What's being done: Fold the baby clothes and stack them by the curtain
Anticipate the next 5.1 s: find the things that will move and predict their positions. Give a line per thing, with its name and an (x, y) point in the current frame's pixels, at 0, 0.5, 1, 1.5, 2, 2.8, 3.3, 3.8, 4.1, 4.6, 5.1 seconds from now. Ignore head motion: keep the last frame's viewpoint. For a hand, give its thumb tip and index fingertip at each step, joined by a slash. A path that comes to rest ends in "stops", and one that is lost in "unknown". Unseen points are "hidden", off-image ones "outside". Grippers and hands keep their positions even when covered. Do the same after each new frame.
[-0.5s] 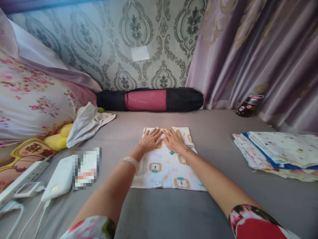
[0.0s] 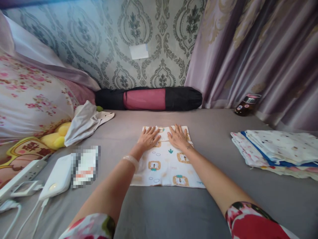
white lion-print baby garment: (166, 157) (166, 157) (166, 157) (167, 157) (166, 157) (167, 164) (167, 160) (168, 144) (167, 141) (167, 137) (166, 137)
left hand: (159, 137)/(159, 129) (156, 134)/(155, 128) (153, 131)/(149, 128) (143, 138)/(137, 137) (141, 147)/(139, 149) (140, 172)/(140, 159) (133, 173)/(138, 165) (138, 136)/(141, 138) (142, 133)/(144, 133) (144, 128)/(143, 129) (143, 129)/(142, 132)
right hand: (169, 133)/(170, 127) (174, 130)/(175, 125) (181, 129)/(181, 125) (189, 139)/(191, 142) (188, 143)/(189, 145) (197, 174)/(191, 163) (203, 169)/(197, 168) (193, 134)/(192, 136) (190, 132)/(190, 134) (189, 127)/(189, 129) (190, 130)/(190, 130)

